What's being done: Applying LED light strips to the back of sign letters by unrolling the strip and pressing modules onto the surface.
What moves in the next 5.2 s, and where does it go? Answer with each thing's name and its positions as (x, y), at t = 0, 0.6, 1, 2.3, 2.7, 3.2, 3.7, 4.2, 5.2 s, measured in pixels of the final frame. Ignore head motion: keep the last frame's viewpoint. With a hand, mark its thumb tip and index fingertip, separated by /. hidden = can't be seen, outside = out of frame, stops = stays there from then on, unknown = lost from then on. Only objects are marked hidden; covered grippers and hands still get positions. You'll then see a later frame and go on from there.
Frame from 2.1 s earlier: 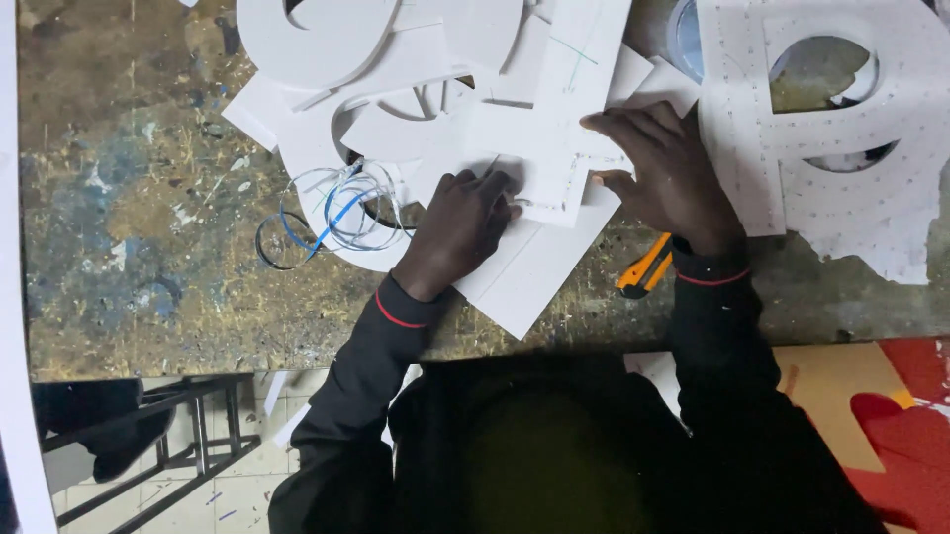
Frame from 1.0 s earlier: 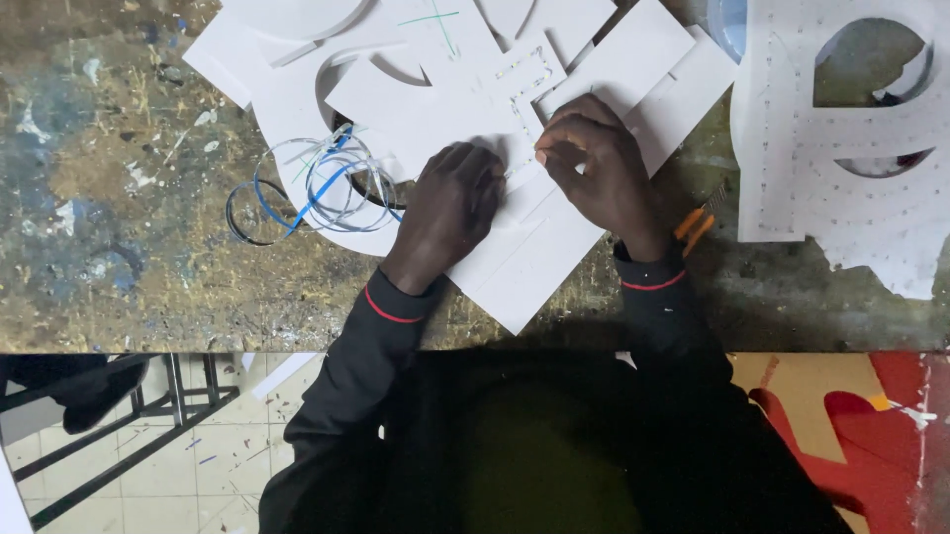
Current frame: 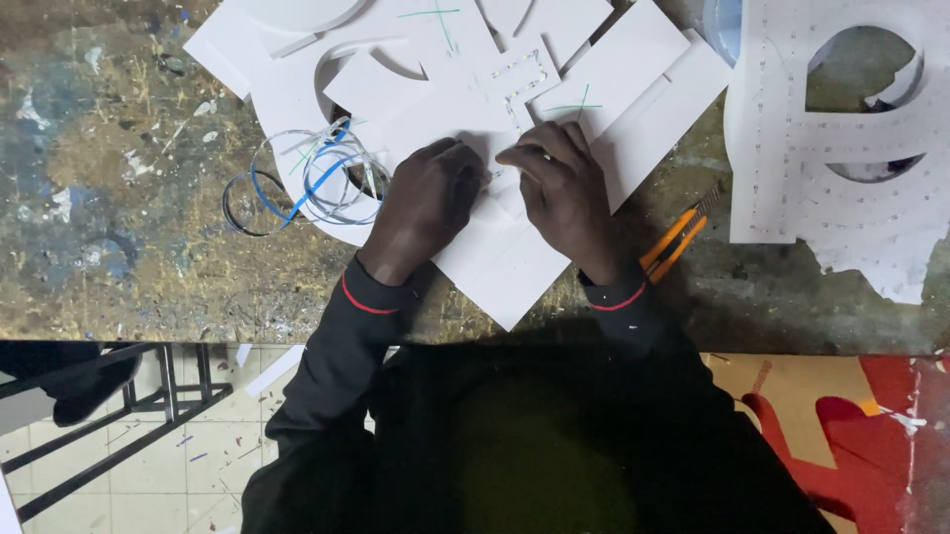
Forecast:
LED strip with blue backing: (315, 181) (308, 181) (308, 180) (301, 182) (299, 178) (350, 129) (320, 66) (311, 145) (306, 153)
left hand: (476, 179)/(483, 172) (478, 161)/(485, 154) (481, 159)/(485, 161) (480, 160)/(493, 124) (484, 149)/(494, 119) (411, 54)/(411, 61) (407, 79)/(415, 69) (485, 106)/(465, 112) (466, 101)/(449, 103)
right hand: (528, 163)/(499, 161) (520, 171)/(496, 174) (522, 172)/(494, 169) (522, 179)/(496, 178) (527, 179)/(492, 172) (533, 186)/(490, 170) (528, 186)/(493, 162) (527, 187)/(486, 159) (502, 166)/(471, 130)

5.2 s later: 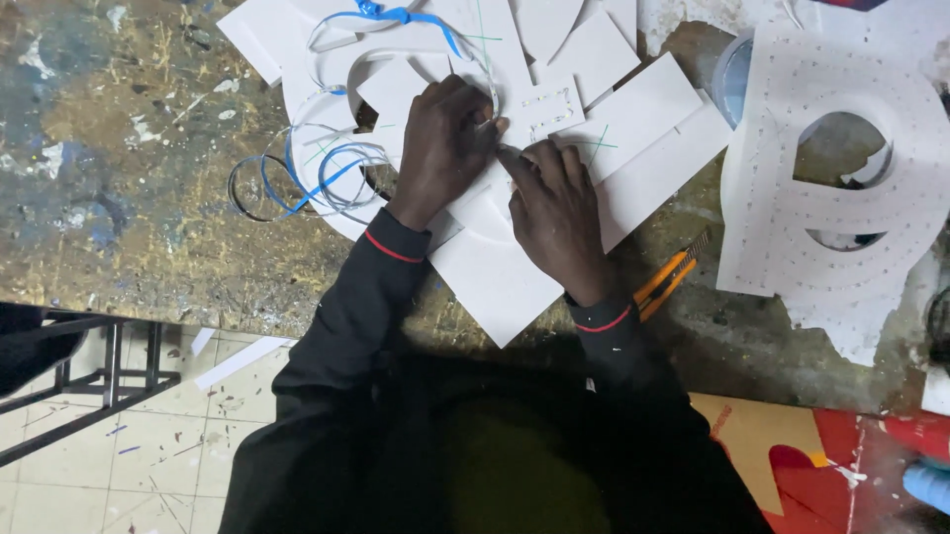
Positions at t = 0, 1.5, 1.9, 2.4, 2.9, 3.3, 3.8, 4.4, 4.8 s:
white sign letter t: (487, 65) (479, 104) (478, 109) (479, 105) (480, 107) (483, 107) (483, 108) (489, 88) (496, 84)
LED strip with blue backing: (335, 148) (350, 167) (348, 167) (347, 168) (347, 169) (349, 168) (352, 176) (341, 190) (343, 189)
left hand: (497, 124)/(482, 123) (504, 180)/(509, 174) (503, 196)/(510, 183) (498, 207)/(517, 186) (499, 208)/(520, 184) (503, 217)/(523, 186) (493, 238)/(503, 215) (467, 258)/(475, 246) (496, 222)/(482, 201)
right hand: (523, 190)/(501, 151) (532, 163)/(526, 157) (542, 180)/(534, 176) (545, 179)/(531, 173) (542, 182)/(528, 176) (543, 188)/(530, 167) (531, 197)/(528, 174) (554, 165)/(548, 139) (554, 165)/(545, 149)

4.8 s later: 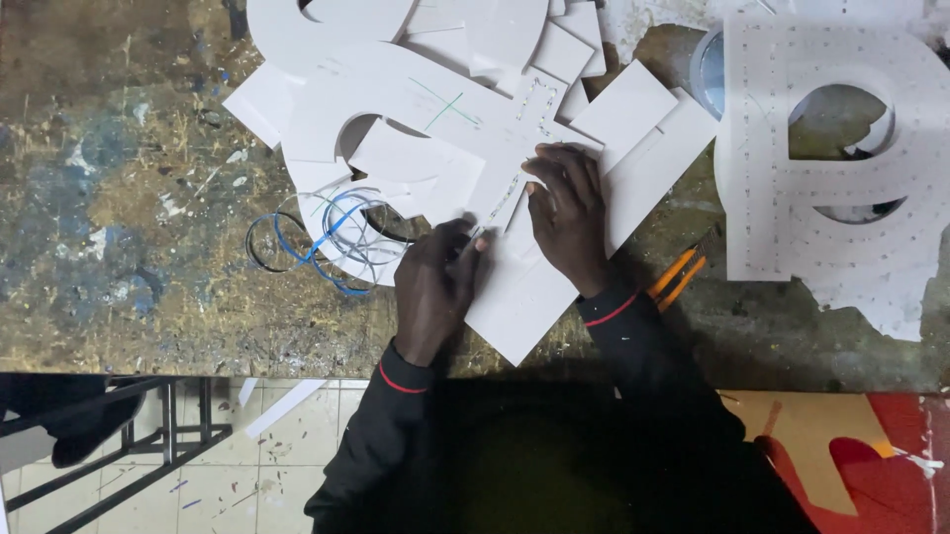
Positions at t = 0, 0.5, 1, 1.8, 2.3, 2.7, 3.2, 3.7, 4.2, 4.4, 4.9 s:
LED strip with blue backing: (338, 231) (340, 232) (334, 232) (336, 228) (337, 228) (333, 226) (329, 228) (348, 214) (329, 230) (328, 227) (339, 227)
left hand: (484, 242)/(471, 223) (493, 243)/(487, 231) (485, 247)/(487, 236) (483, 249)/(482, 243) (476, 237)/(481, 227) (472, 223)/(475, 211) (459, 215)/(467, 205) (311, 128)/(302, 97) (474, 230)/(473, 223) (485, 236)/(485, 229) (491, 251)/(488, 249)
right hand: (535, 180)/(523, 166) (534, 183)/(513, 181) (530, 185)/(509, 193) (509, 217)/(493, 231) (501, 227)/(491, 230) (502, 226)/(492, 229) (505, 229)/(490, 238) (487, 234)/(490, 234) (503, 242)/(507, 221) (506, 239)/(502, 217) (516, 226)/(510, 226)

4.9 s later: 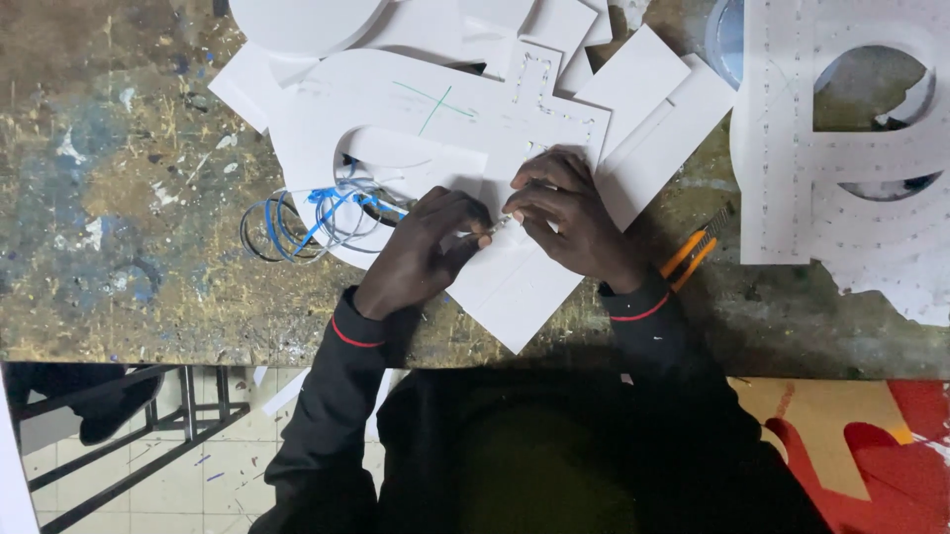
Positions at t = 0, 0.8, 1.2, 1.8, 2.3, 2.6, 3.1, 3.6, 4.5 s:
white sign letter t: (459, 110) (457, 107) (457, 108) (458, 110) (456, 109) (458, 109) (455, 121) (450, 147) (453, 145)
LED strip with blue backing: (330, 217) (330, 214) (327, 214) (323, 213) (318, 213) (318, 216) (295, 226) stops
left hand: (488, 240)/(484, 238) (494, 241)/(490, 246) (479, 226)/(471, 223) (494, 200)/(473, 200) (492, 202)/(472, 203) (475, 204)/(479, 195) (485, 207)/(494, 200) (517, 191)/(526, 183) (521, 177)/(521, 175)
right hand: (516, 212)/(509, 212) (516, 214)/(509, 215) (514, 215)/(512, 213) (513, 213)/(514, 210) (518, 215)/(510, 219) (505, 220)/(505, 218) (525, 218)/(517, 207) (540, 205)/(532, 201) (538, 206)/(531, 201)

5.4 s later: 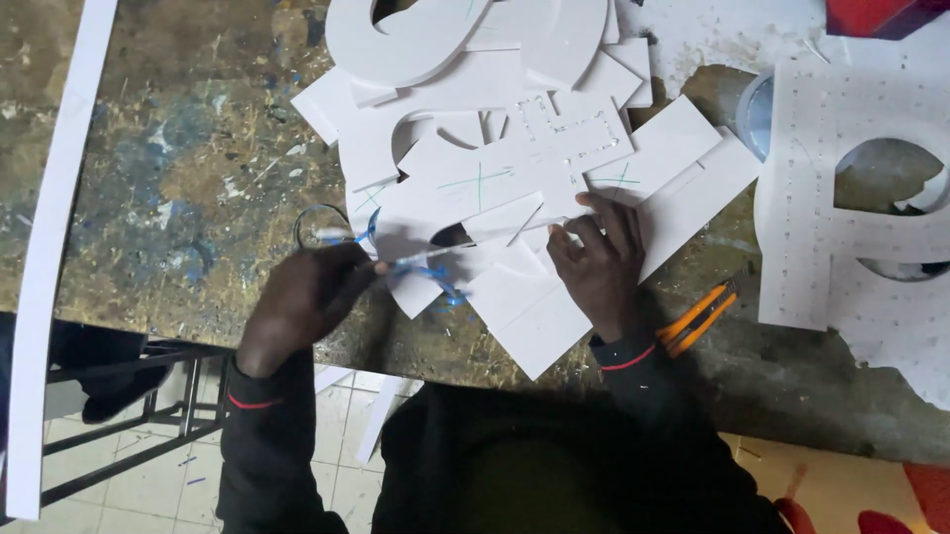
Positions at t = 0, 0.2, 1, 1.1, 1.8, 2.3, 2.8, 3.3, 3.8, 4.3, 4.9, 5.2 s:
white sign letter t: (499, 172) (507, 166) (520, 171) (523, 172) (514, 170) (511, 167) (514, 168) (517, 171) (514, 174) (521, 171) stops
LED strip with blue backing: (393, 258) (361, 238) (359, 197) (362, 197) (369, 197) (363, 197) (368, 201) (374, 202) (366, 209) (354, 219) (355, 211) (345, 208)
left hand: (378, 267)/(374, 273) (325, 243)/(317, 248) (559, 215)/(563, 199) (561, 193)/(566, 179) (563, 174)/(580, 151) (554, 172)/(564, 170) (559, 172)/(554, 175) (553, 184)/(562, 178) (535, 201)/(558, 180) (492, 232)/(518, 182) (509, 178)/(517, 171) (470, 169)/(477, 168)
right hand: (556, 223)/(569, 232) (565, 216)/(577, 227) (563, 226)/(579, 231) (562, 227)/(580, 223) (561, 226)/(575, 197) (565, 231)/(574, 177) (565, 232)/(570, 180) (566, 235)/(571, 182) (563, 231)/(576, 173) (562, 216)/(576, 160) (565, 214)/(561, 172) (572, 212)/(565, 170)

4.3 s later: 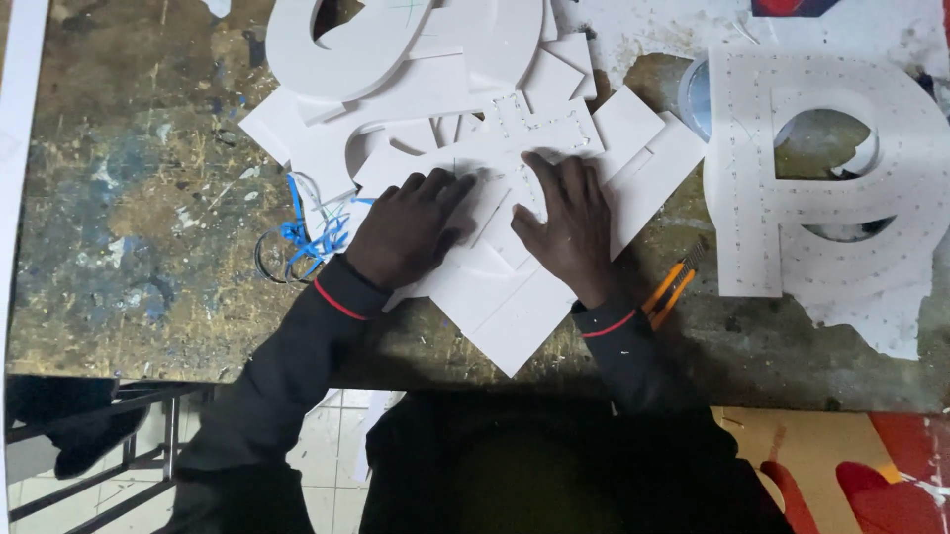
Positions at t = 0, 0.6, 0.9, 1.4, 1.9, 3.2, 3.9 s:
white sign letter t: (473, 171) (470, 164) (476, 166) (524, 167) stops
LED strip with blue backing: (312, 236) (312, 228) (301, 226) (304, 195) (342, 212) (320, 231) (321, 226)
left hand: (453, 233)/(473, 182) (464, 179)/(470, 171) (423, 174)/(430, 172) (397, 175)/(399, 140) (530, 177)/(510, 182) (463, 192)/(461, 191) (476, 190)/(459, 199)
right hand: (519, 211)/(525, 155) (521, 209)/(512, 168) (528, 206)/(516, 165) (570, 208)/(566, 161) (571, 209)/(558, 173) (560, 203)/(555, 168) (570, 169)/(571, 170)

